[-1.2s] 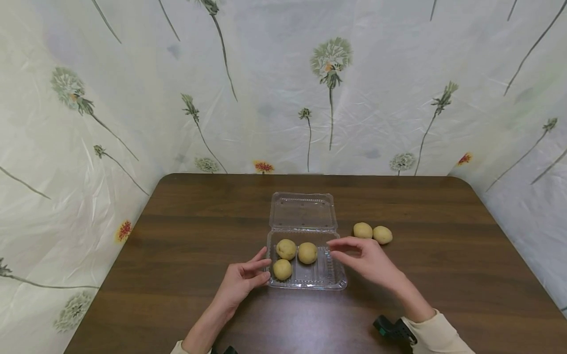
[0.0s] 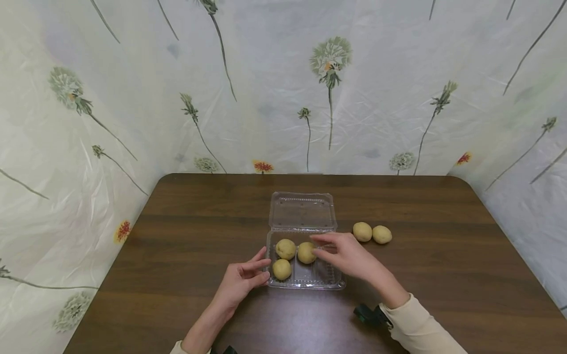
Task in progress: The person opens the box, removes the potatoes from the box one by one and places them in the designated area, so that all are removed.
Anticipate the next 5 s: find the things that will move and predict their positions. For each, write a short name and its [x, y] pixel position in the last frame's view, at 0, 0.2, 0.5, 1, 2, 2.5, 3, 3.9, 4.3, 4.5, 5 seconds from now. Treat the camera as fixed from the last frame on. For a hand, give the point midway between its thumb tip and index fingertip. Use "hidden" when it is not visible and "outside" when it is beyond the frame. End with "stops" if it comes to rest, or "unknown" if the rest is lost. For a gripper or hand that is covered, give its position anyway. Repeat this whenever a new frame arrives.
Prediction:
small yellow potato: [307, 253] [307, 253] [307, 253] [306, 255] [308, 260] [309, 258] [312, 258] [319, 256] [323, 256] [327, 256] [335, 255]
right hand: [321, 242] [319, 240] [317, 240] [316, 244] [313, 254] [313, 253] [318, 252] [329, 249] [334, 249] [337, 249] [346, 247]

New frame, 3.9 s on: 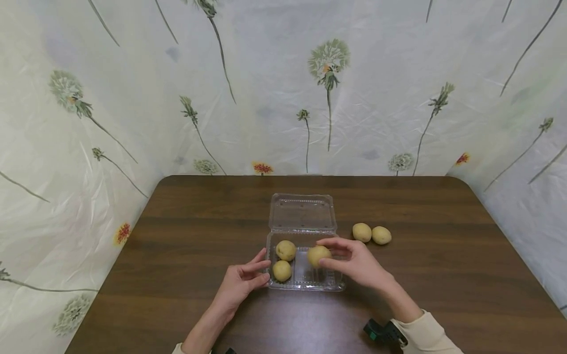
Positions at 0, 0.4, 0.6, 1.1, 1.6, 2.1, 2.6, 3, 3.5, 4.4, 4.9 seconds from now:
small yellow potato: [319, 257] [323, 256] [326, 257] [335, 255] [341, 253] [347, 255] [352, 256] [355, 256] [359, 257] [362, 254] [363, 250]
right hand: [329, 250] [333, 249] [336, 249] [345, 248] [351, 246] [358, 247] [363, 247] [365, 248] [368, 247] [372, 244] [373, 241]

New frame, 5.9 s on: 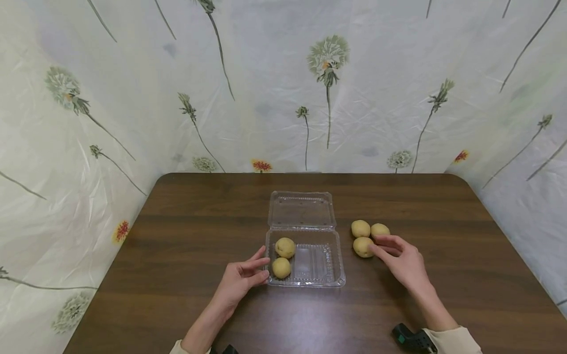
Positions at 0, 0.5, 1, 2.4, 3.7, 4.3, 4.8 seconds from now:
right hand: [381, 239] [383, 252] [370, 258] [320, 261] [300, 258] [295, 259] [292, 261]

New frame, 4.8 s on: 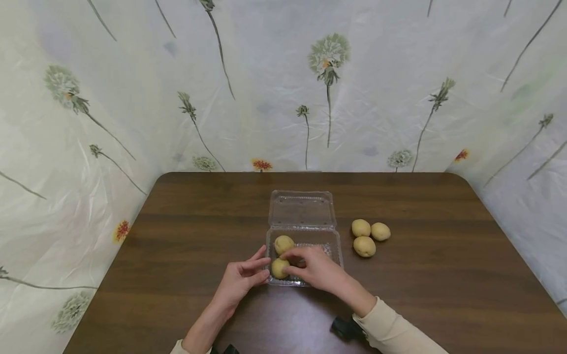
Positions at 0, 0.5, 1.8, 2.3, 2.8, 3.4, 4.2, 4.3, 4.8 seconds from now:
small yellow potato: [280, 268] [280, 269] [285, 267] [290, 263] [298, 261] [310, 263] [327, 267] [329, 267] [338, 267]
right hand: [293, 261] [291, 265] [292, 261] [298, 256] [307, 255] [319, 258] [336, 261] [338, 261] [347, 262]

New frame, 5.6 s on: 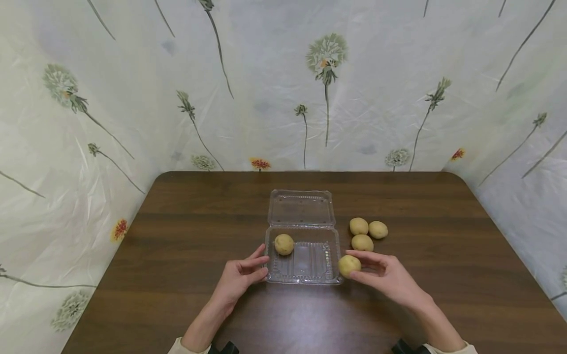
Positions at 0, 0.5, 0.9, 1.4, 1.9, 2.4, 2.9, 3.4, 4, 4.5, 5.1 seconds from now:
small yellow potato: [349, 265] [354, 265] [359, 265] [366, 263] [371, 261] [379, 257] [386, 250] [386, 249] [384, 250] stops
right hand: [358, 260] [363, 258] [368, 259] [374, 257] [380, 255] [387, 250] [395, 243] [395, 243] [393, 243] [395, 239] [395, 238]

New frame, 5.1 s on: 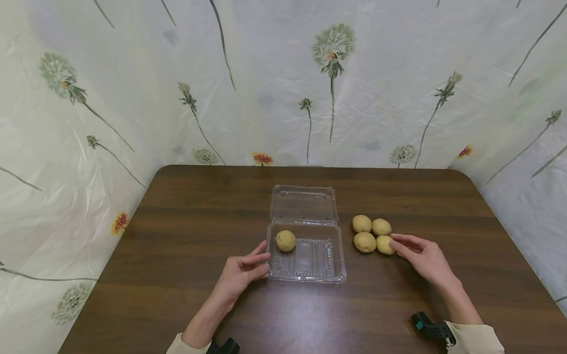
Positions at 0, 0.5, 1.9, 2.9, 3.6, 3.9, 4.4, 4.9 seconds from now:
right hand: [399, 236] [400, 236] [406, 250] [394, 259] [385, 264] [381, 264] [377, 261] [369, 259]

